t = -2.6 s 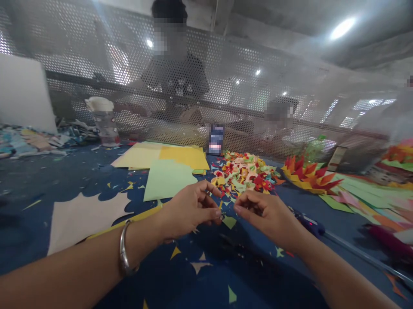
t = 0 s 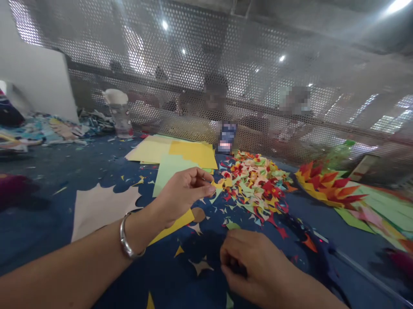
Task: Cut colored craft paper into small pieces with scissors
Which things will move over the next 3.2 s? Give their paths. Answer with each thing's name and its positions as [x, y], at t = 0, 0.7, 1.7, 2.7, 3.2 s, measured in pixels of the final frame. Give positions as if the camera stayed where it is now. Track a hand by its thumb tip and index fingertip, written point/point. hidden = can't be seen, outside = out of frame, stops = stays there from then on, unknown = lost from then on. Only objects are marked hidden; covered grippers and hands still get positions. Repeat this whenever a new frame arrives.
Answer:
small yellow paper piece: [217, 187] [226, 216] [222, 233] stops
left hand: [217, 188]/[213, 182] [231, 222]/[230, 217] [234, 225]/[226, 228] [233, 234]/[232, 222] [233, 228]/[230, 218]
right hand: [231, 268]/[227, 272] [247, 229]/[249, 234] [243, 236]/[244, 239] [241, 235]/[244, 245] [241, 235]/[244, 243]

